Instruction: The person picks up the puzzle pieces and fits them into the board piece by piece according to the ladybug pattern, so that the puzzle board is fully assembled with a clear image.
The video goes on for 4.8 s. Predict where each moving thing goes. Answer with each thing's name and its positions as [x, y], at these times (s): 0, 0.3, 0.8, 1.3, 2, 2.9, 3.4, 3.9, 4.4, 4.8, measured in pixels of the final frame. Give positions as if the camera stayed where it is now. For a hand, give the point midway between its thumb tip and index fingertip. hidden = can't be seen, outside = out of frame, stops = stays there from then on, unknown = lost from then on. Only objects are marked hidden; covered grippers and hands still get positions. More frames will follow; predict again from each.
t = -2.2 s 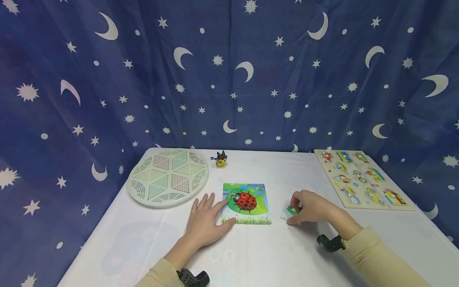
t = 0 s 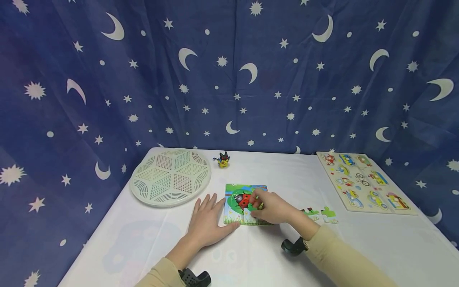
green and pale blue corner puzzle piece: [250, 214] [243, 214] [235, 214] [231, 216] stops
puzzle piece with ladybug legs and grass: [311, 213] [311, 213] [311, 213] [311, 213] [311, 213] [310, 214] [309, 214] [309, 213] [297, 211] [279, 210]
right hand: [251, 209] [244, 207] [237, 207] [235, 209] [245, 204] [290, 204] [306, 216] [309, 216] [298, 210] [280, 208]

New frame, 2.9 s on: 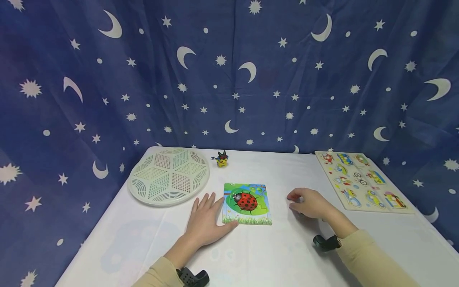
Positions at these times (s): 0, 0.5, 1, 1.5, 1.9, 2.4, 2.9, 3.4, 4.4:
puzzle piece with ladybug legs and grass: [308, 213] [307, 213] [307, 212] [295, 210] [277, 209] [259, 213] [248, 213] [245, 216] [247, 218]
right hand: [288, 203] [304, 215] [307, 215] [296, 209] [278, 207] [261, 210] [251, 210] [246, 211] [280, 205]

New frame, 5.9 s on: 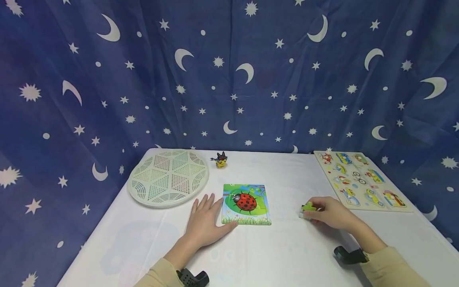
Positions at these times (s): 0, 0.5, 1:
light green corner puzzle piece: [308, 210] [278, 210] hidden
right hand: [303, 213] [276, 210] unknown

